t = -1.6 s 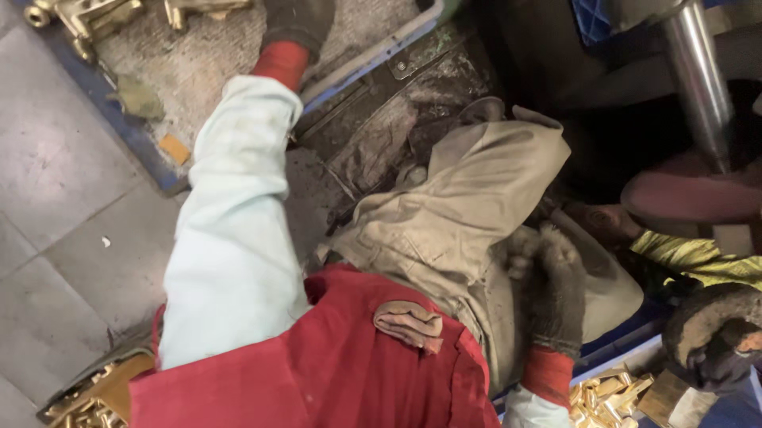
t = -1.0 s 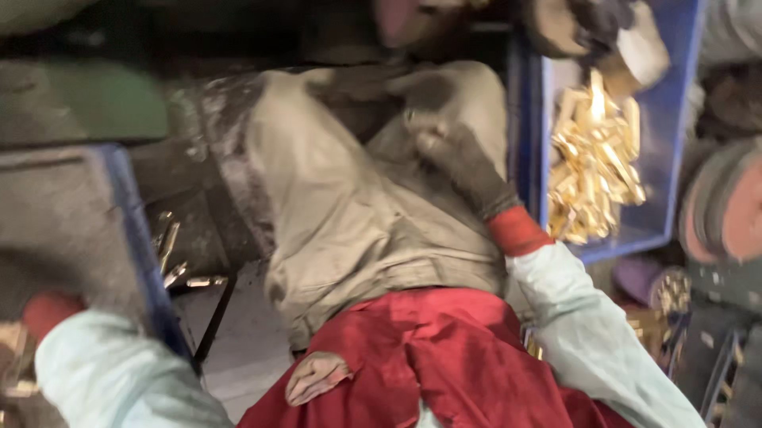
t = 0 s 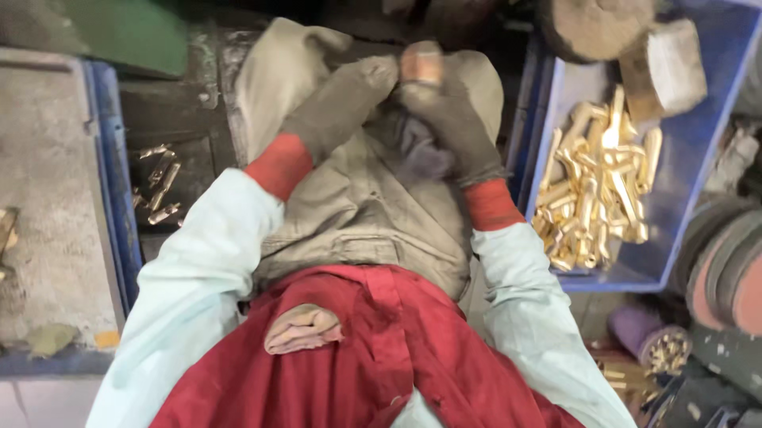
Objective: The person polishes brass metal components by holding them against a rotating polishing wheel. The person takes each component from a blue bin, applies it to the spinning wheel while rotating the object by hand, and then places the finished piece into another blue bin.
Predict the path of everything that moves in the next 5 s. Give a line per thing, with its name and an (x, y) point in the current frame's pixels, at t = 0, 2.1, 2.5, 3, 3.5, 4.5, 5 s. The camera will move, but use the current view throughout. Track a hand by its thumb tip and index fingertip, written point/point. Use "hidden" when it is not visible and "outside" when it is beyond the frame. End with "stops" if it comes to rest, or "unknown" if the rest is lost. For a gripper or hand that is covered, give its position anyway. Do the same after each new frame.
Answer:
brass lever handle: hidden (585, 102) (563, 104) (472, 109) (372, 77) (374, 58) (377, 61)
polishing compound bar wrapped in dark cloth: (420, 101) hidden hidden hidden (605, 50) stops
left hand: (392, 74)/(404, 72) (330, 82)/(344, 76) (331, 88)/(344, 84) (368, 106)/(389, 91) (382, 77)/(390, 53) (386, 71)/(390, 53) (390, 66)/(395, 58)

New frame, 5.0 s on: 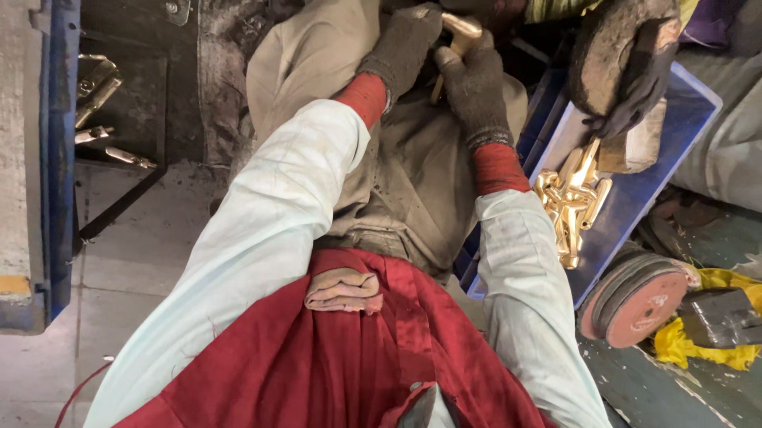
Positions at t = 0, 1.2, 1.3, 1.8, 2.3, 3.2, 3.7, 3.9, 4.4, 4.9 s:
brass lever handle: (460, 31) (450, 37) (450, 34) (458, 26) (457, 14) (463, 29) (464, 29) (464, 33) (451, 31) (450, 28)
left hand: (431, 33)/(438, 25) (438, 28)/(442, 19) (439, 28)/(441, 17) (445, 27)/(443, 19) (441, 20)/(442, 10) (426, 20)/(434, 1) (428, 43)/(431, 3) (434, 21)/(433, 12) (424, 27)/(423, 14) (432, 48)/(432, 30)
right hand: (442, 52)/(459, 32) (445, 41)/(441, 36) (444, 38)/(440, 38) (449, 31)/(449, 30) (450, 21)/(435, 17) (409, 55)/(408, 37) (414, 51)/(418, 46) (418, 50)/(422, 44) (432, 55)/(442, 55) (447, 59)/(458, 51)

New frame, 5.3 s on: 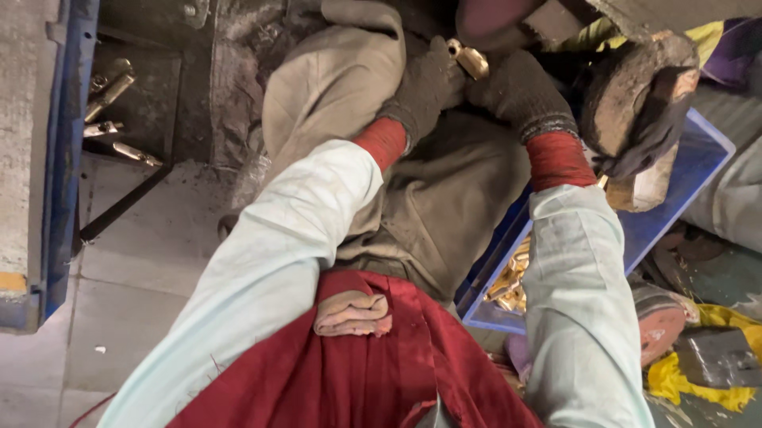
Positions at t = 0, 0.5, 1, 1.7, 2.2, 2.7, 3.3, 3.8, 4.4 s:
brass lever handle: (470, 61) (484, 42) (470, 46) (487, 23) (466, 36) (464, 45) (467, 65) (473, 29) (465, 43)
left hand: (446, 45)/(460, 61) (457, 28)/(466, 47) (449, 31)/(458, 53) (466, 15)/(469, 35) (447, 8)/(448, 35) (449, 9)/(452, 40) (448, 81)/(461, 47) (464, 43)/(477, 25) (470, 39)/(476, 35)
right hand: (469, 87)/(479, 71) (478, 66)/(495, 38) (467, 64)/(476, 56) (472, 48)/(487, 43) (454, 59)/(470, 62) (455, 65)/(465, 63) (507, 67)/(476, 50) (493, 37)/(469, 29) (495, 37)/(474, 36)

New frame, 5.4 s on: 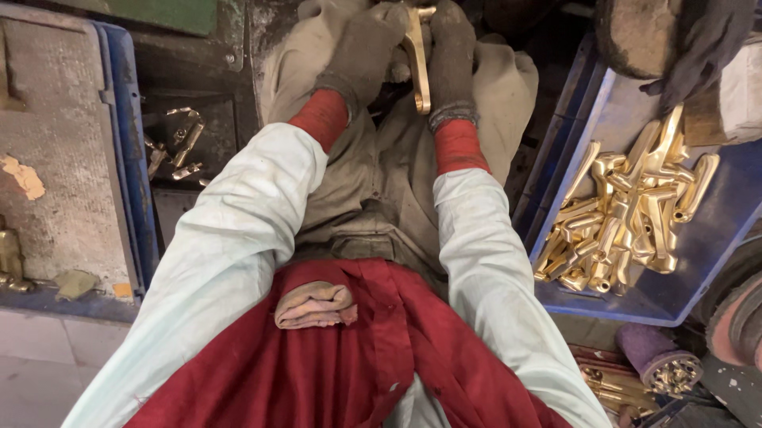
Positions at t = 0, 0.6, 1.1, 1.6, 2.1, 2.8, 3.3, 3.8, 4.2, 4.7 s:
brass lever handle: (416, 48) (414, 55) (417, 54) (403, 58) (430, 15) (422, 12) (423, 12) (420, 13) (429, 16) (417, 64)
left hand: (401, 25)/(402, 25) (398, 57)/(399, 37) (399, 52)/(401, 38) (386, 85)/(395, 56) (439, 44)/(446, 45) (438, 52)/(428, 60) (436, 57)/(420, 61) (422, 53)/(410, 62) (407, 60)/(399, 63) (389, 88)/(401, 65)
right hand: (440, 16)/(426, 20) (430, 18)/(418, 19) (426, 13)/(421, 18) (413, 61)/(423, 37) (418, 26)/outside (422, 24)/(420, 21) (433, 19)/(431, 15) (435, 20)/(426, 22) (440, 28)/(434, 31) (402, 97)/(417, 53)

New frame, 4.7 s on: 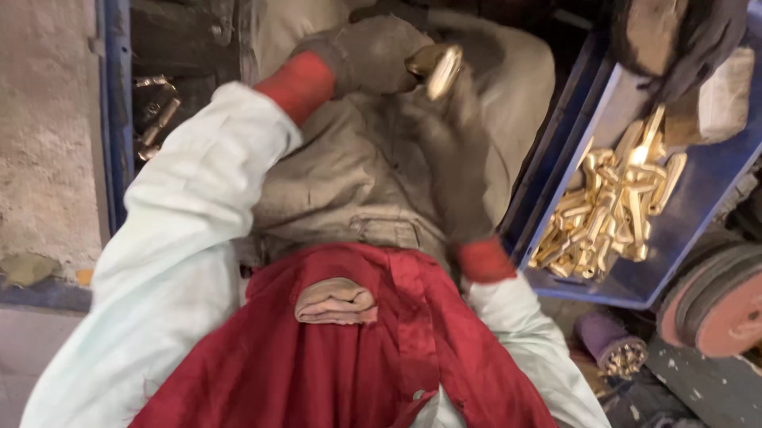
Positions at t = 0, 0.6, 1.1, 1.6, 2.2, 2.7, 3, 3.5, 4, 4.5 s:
brass lever handle: (438, 69) (449, 76) (459, 12) (452, 15) (449, 11) (442, 7) (430, 15) (449, 59) (420, 16) (400, 4)
polishing compound bar wrapped in dark cloth: (707, 43) (707, 43) (707, 43) (707, 43) (707, 43) (707, 43) (707, 43) (661, 43) (628, 43) (434, 33)
left hand: (404, 89)/(420, 67) (442, 100)/(452, 69) (436, 31)/(440, 15) (426, 68)/(431, 74) (420, 21)/(420, 14) (409, 48)/(405, 51) (410, 53)/(405, 57) outside outside outside
right hand: (426, 106)/(448, 60) (450, 101)/(469, 63) (451, 21)/(453, 7) (451, 22)/(455, 20) (440, 23)/(445, 11) (435, 25)/(433, 33) (430, 29)/(431, 38) (470, 93)/(503, 33) (649, 28)/outside (415, 34)/(437, 26)

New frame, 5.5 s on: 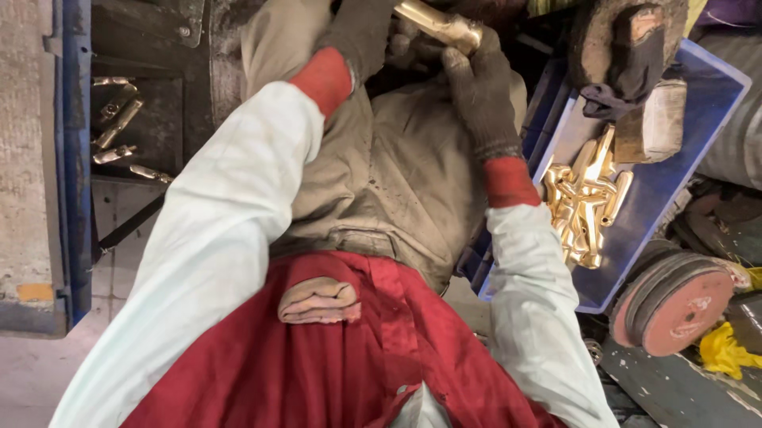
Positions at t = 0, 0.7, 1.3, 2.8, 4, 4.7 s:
brass lever handle: (441, 26) (430, 23) (430, 27) (430, 30) (437, 44) (454, 52)
left hand: (411, 10)/(411, 16) (409, 21)/(403, 23) (414, 21)/(408, 22) (416, 26)/(408, 23) (422, 73)/(408, 57) (421, 72)/(414, 80)
right hand: (448, 47)/(464, 14) (433, 41)/(445, 36) (429, 42)/(432, 40) (421, 40)/(418, 66) (432, 56)/(430, 44) (447, 66)/(445, 51)

